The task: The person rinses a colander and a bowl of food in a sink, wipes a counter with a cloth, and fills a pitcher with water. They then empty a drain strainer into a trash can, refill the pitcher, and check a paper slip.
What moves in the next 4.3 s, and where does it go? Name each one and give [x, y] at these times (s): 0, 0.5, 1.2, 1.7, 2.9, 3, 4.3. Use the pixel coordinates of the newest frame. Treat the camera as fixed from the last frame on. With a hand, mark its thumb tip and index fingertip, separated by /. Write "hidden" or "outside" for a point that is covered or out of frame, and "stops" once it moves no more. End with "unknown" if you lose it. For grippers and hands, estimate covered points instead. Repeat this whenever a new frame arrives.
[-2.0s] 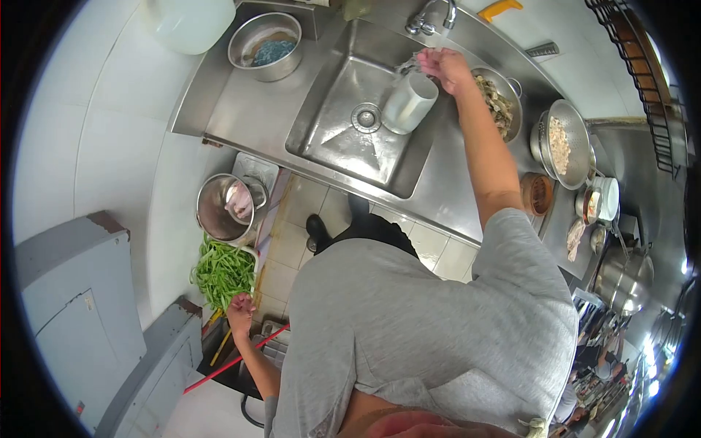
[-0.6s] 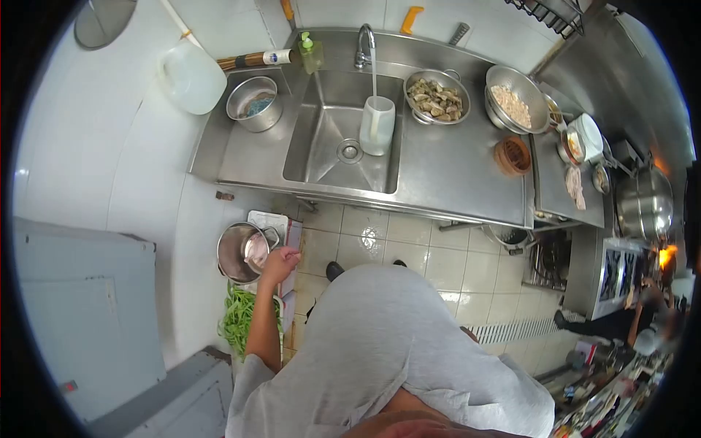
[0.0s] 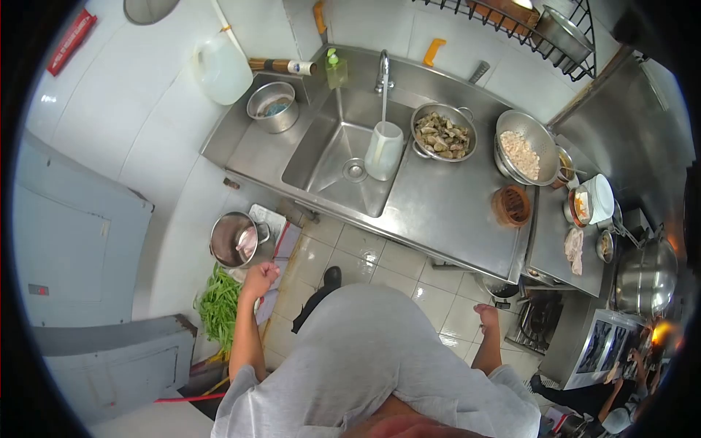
left hand: [278, 271]/[277, 271] [286, 245]/[285, 247] [320, 220]/[320, 221] [276, 256]/[275, 259] [279, 192]/[280, 196] [285, 187]/[287, 192] [348, 149]/[347, 153]
right hand: [480, 303]/[477, 303] [450, 338]/[451, 339] [429, 342]/[429, 347] [430, 350]/[431, 353] [399, 125]/[401, 128] [401, 119]/[403, 122] [454, 147]/[449, 151]

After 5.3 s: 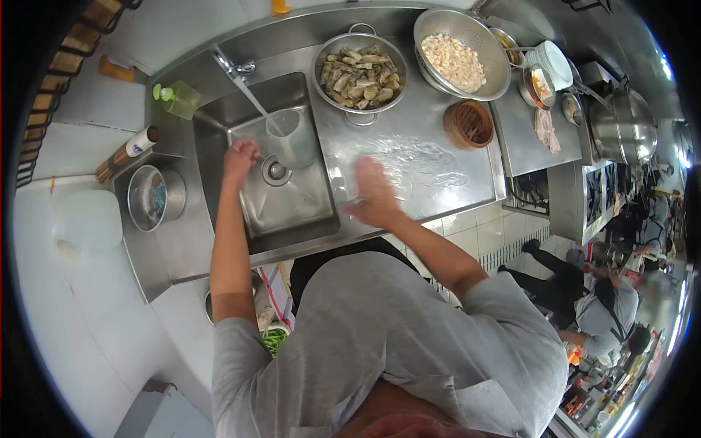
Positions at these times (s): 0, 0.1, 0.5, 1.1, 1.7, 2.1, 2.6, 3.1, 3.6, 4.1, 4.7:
translucent plastic pitcher: [291, 138] [291, 138] [291, 138] [290, 136] [279, 144] [223, 160] [98, 276] [107, 285] hidden hidden hidden
left hand: [253, 141]/[256, 143] [254, 132]/[258, 135] [270, 94]/[277, 102] [294, 142]/[290, 141] [277, 143]/[278, 143] [200, 178]/[199, 167] [78, 301]/[76, 297] [84, 312]/[85, 311] [125, 252]/[126, 230] [459, 276]/[467, 256] [559, 297]/[561, 292]
right hand: [348, 204]/[362, 164] [315, 206]/[322, 166] [391, 182]/[404, 154] [329, 193]/[333, 151] [352, 190]/[363, 150] [263, 89]/[266, 75] [255, 53]/[251, 72] [258, 100]/[255, 103] [349, 218]/[351, 215] [463, 333]/[468, 329] [499, 370]/[497, 369]

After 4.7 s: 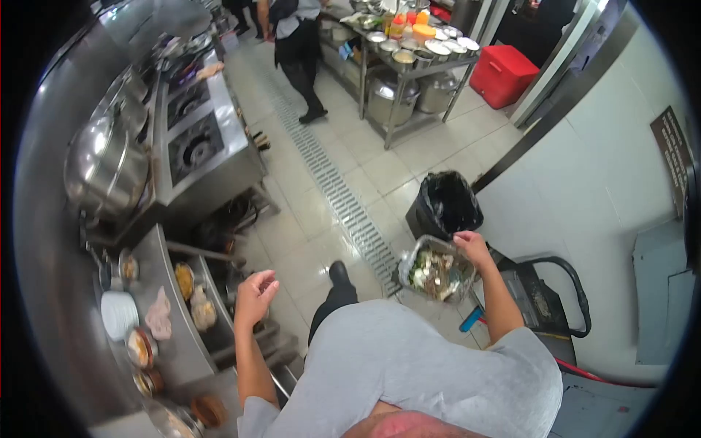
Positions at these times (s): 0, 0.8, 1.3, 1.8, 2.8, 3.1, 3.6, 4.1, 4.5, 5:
left hand: [277, 286]/[273, 276] [373, 61]/[373, 60] [397, 13]/[398, 13] outside outside outside outside outside outside outside
right hand: [454, 245]/[454, 240] [447, 118]/[451, 121] outside outside outside outside outside outside outside [484, 21]/[481, 20]

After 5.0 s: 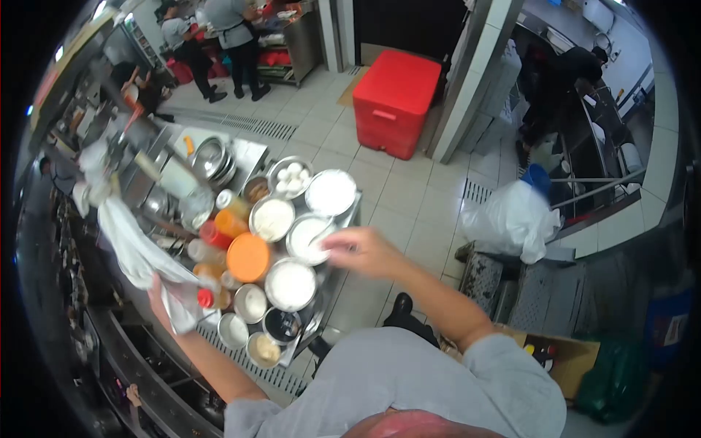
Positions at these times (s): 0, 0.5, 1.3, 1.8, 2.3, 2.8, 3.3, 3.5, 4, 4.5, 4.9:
white cloth towel: [142, 254] [146, 209] [146, 209] [146, 209] hidden hidden hidden hidden hidden hidden hidden
printed paper slip: hidden hidden hidden hidden hidden hidden [84, 91] [84, 91] [86, 90] [94, 80] [93, 75]
left hand: [158, 277]/[163, 265] [346, 170]/[344, 171] [296, 55]/[291, 55] [241, 71]/[240, 73] [194, 78]/[193, 80] [134, 71]/[130, 75] [89, 93]/[84, 96] [92, 87]/[88, 92] [91, 84]/[88, 90] [99, 77]/[96, 85] [97, 63]/[94, 76]
right hand: [336, 266]/[329, 252] [452, 157]/[450, 157] [427, 124]/[431, 125] [298, 56]/[298, 57] [231, 76]/[233, 79] [182, 97]/[185, 99] [193, 101]/[196, 100] [201, 98]/[202, 95] [190, 99]/[193, 98] [192, 95]/[194, 95] [202, 101]/[204, 100]

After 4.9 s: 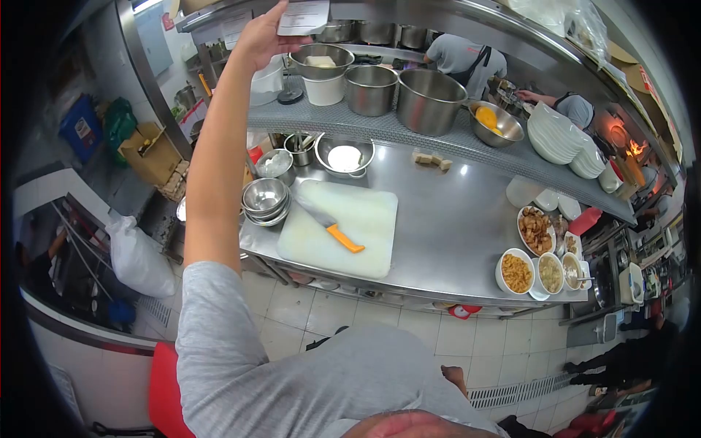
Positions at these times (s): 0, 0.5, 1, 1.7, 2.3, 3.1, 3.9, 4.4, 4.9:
small round white plate: hidden hidden hidden hidden hidden hidden [532, 327] [481, 282] [431, 187]
left hand: [291, 9]/[302, 19] [349, 244]/[342, 231] [445, 334]/[445, 312] [498, 294]/[496, 295] [478, 317]/[471, 320] [472, 326]/[463, 329] [443, 331]/[434, 335] [362, 323]/[359, 326] [334, 316]/[332, 320]
right hand: [441, 368]/[441, 372] [444, 373]/[446, 377] [443, 360]/[444, 367] [467, 369]/[464, 377] [533, 294]/[532, 293] [535, 286]/[532, 285] [534, 338]/[534, 334] [496, 292]/[495, 282] [438, 198]/[439, 196]

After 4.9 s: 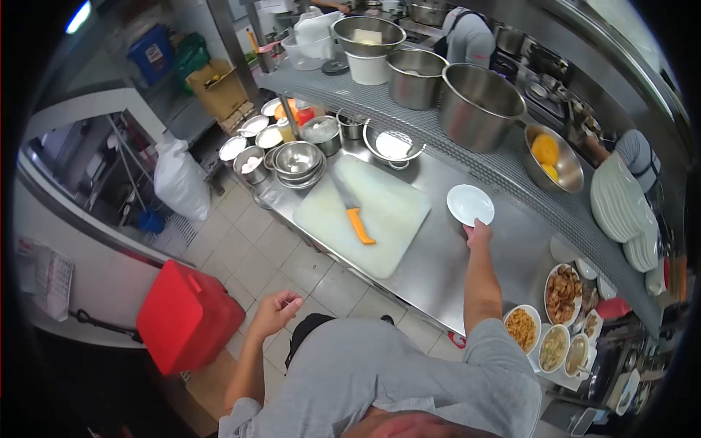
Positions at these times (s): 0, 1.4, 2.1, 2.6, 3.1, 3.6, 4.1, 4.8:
white paper napkin: hidden hidden hidden hidden hidden [282, 165] [99, 326] [216, 427]
left hand: [300, 301]/[299, 303] [293, 20]/[294, 19] [294, 15]/[297, 15] [288, 12]/[292, 12] [269, 8]/[275, 8] [263, 166]/[263, 158] [138, 196]/[162, 182] [170, 203]/[223, 217]
right hand: [474, 219]/[477, 217] [376, 278]/[378, 278] [371, 286]/[371, 286] [371, 287]/[371, 287] [372, 283]/[373, 284] [313, 180]/[295, 179] [125, 334]/[105, 283] [196, 405]/[161, 376]

